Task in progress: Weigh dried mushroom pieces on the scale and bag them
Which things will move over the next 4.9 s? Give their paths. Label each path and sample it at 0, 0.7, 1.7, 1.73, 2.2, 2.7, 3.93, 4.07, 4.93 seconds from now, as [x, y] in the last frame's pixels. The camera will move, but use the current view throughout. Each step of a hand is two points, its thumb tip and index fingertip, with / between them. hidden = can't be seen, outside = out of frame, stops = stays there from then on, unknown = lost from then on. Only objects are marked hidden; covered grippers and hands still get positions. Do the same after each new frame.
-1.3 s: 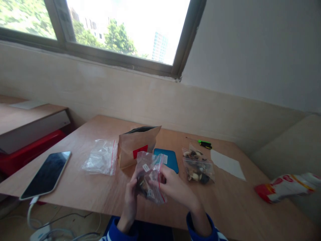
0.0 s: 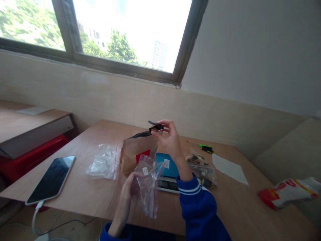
clear zip bag with red seal: [148, 184] [146, 185] [147, 185] [147, 185] [146, 184] [143, 174] [160, 194] [152, 193] [109, 162]
clear zip bag with red seal: [204, 175] [204, 175] [204, 175] [204, 175] [204, 175] [204, 175] [204, 175] [204, 175] [212, 187]
dark and brown dried mushroom pieces: [156, 127] [151, 131] [152, 128] [151, 128] hidden hidden hidden hidden hidden
left hand: [135, 175]/[142, 180] [135, 175]/[142, 180] [136, 174]/[141, 180] [136, 173]/[141, 180] [134, 174]/[140, 179] [131, 174]/[133, 166] [146, 192]/[146, 178] [135, 191]/[135, 173] [106, 165]/[106, 159]
right hand: [152, 132]/[159, 124] [152, 134]/[152, 129] [155, 125]/[148, 126] [155, 125]/[148, 125] [149, 132]/[142, 132] [155, 182]/[162, 160] [168, 178]/[168, 175] [177, 177]/[173, 174] [212, 190]/[213, 188]

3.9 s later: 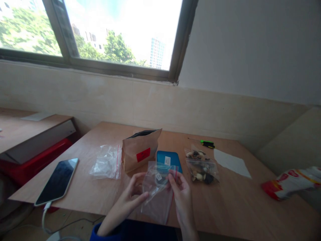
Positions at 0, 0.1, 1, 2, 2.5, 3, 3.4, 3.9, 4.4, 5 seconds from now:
clear zip bag with red seal: [160, 189] [152, 189] [107, 161] stops
clear zip bag with red seal: [203, 172] [203, 172] [213, 181] [175, 198] [159, 190] [159, 193] [156, 186] [152, 192] [178, 188] [170, 184]
pale round dried mushroom piece: [199, 177] [199, 177] hidden [181, 198] hidden hidden hidden hidden [171, 180] [160, 182]
black dried mushroom pieces: [209, 179] [209, 179] hidden [175, 212] hidden hidden hidden hidden hidden [165, 203]
left hand: [147, 189]/[147, 176] [137, 188]/[136, 172] [108, 165]/[108, 160] [165, 193]/[168, 196] [158, 184]/[155, 190] [160, 188]/[162, 189] [161, 187]/[159, 198] [167, 197]/[165, 208] [163, 198]/[156, 215] [159, 184]/[163, 177]
right hand: [169, 174]/[169, 172] [177, 173]/[174, 170] [212, 184]/[214, 183] [188, 175]/[185, 174] [160, 192]/[159, 198] [157, 197]/[158, 208] [159, 196]/[158, 209] [170, 190]/[171, 200] [204, 182]/[201, 191] [187, 178]/[187, 184]

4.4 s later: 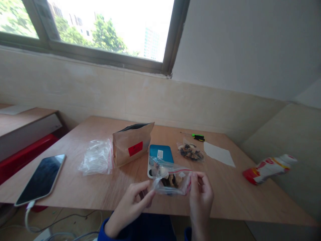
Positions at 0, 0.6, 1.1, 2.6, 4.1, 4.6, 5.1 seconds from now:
clear zip bag with red seal: [170, 179] [163, 175] [153, 171] [137, 166] [130, 166] stops
long brown dried mushroom piece: hidden hidden hidden [153, 175] [144, 116] [139, 122] hidden
pale round dried mushroom piece: [163, 172] [152, 174] [150, 173] hidden [121, 165] stops
black dried mushroom pieces: hidden [157, 193] [151, 188] hidden [127, 178] stops
left hand: [155, 189]/[148, 205] [152, 176]/[156, 169] [149, 176]/[148, 165] unknown
right hand: [194, 171]/[192, 180] [178, 169]/[178, 174] [164, 174]/[163, 169] [157, 175]/[156, 172] [152, 112]/[151, 112] [143, 119]/[141, 119] [141, 126]/[136, 124]

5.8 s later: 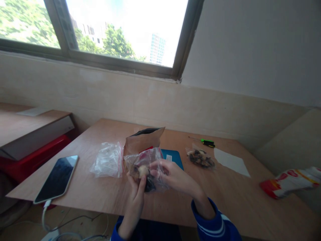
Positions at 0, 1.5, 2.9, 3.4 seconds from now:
clear zip bag with red seal: [145, 170] [145, 170] [145, 175] [148, 177]
pale round dried mushroom piece: [143, 171] [146, 131] hidden hidden
black dried mushroom pieces: [149, 184] [144, 187] [142, 188] [146, 185]
left hand: [143, 175]/[134, 165] [137, 170]/[135, 167] [134, 169]/[139, 167] [134, 175]/[138, 170]
right hand: [151, 173]/[147, 169] [154, 132]/[149, 129] [148, 197]/[140, 183] [141, 188]/[142, 182]

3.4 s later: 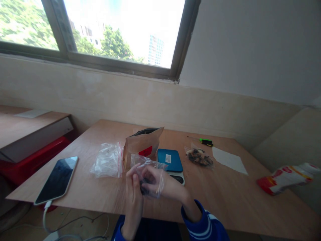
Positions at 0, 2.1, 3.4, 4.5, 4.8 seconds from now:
clear zip bag with red seal: [148, 176] [108, 160] stops
clear zip bag with red seal: [199, 158] [199, 158] [172, 176] [150, 183] [148, 184]
left hand: [133, 174]/[138, 169] [101, 149]/[89, 143] [159, 178]/[159, 164] [154, 180]/[152, 187] [153, 180]/[150, 189]
right hand: [141, 187]/[142, 181] [183, 162]/[177, 162] [186, 164]/[182, 165] [149, 189]/[150, 190] [147, 190]/[144, 185]

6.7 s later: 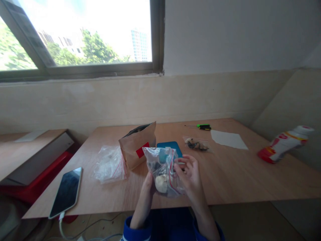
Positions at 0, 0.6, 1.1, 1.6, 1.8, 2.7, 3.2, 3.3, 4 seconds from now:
clear zip bag with red seal: [163, 171] [148, 169] [137, 168] [136, 168] [136, 167] [137, 167] [139, 167] [140, 167] [131, 168]
pale round dried mushroom piece: [162, 183] [156, 181] [151, 125] [138, 129] [138, 130] hidden hidden hidden hidden
dark dried mushroom pieces: hidden [147, 170] [131, 169] [129, 169] [130, 168] [130, 169] [139, 171] [139, 171] [143, 121]
left hand: [150, 172]/[159, 167] [141, 169]/[145, 166] [122, 170]/[132, 164] [120, 171]/[129, 164] [121, 170]/[131, 165] [122, 170]/[131, 166] [131, 171]/[133, 167] [129, 170]/[133, 166] [114, 171]/[123, 170]
right hand: [177, 163]/[182, 158] [157, 184]/[158, 176] [155, 125]/[155, 120] [144, 128]/[140, 126] [145, 129]/[141, 126] [144, 150]/[139, 154] [140, 180]/[127, 176] [143, 179]/[130, 174] [140, 126]/[136, 115]

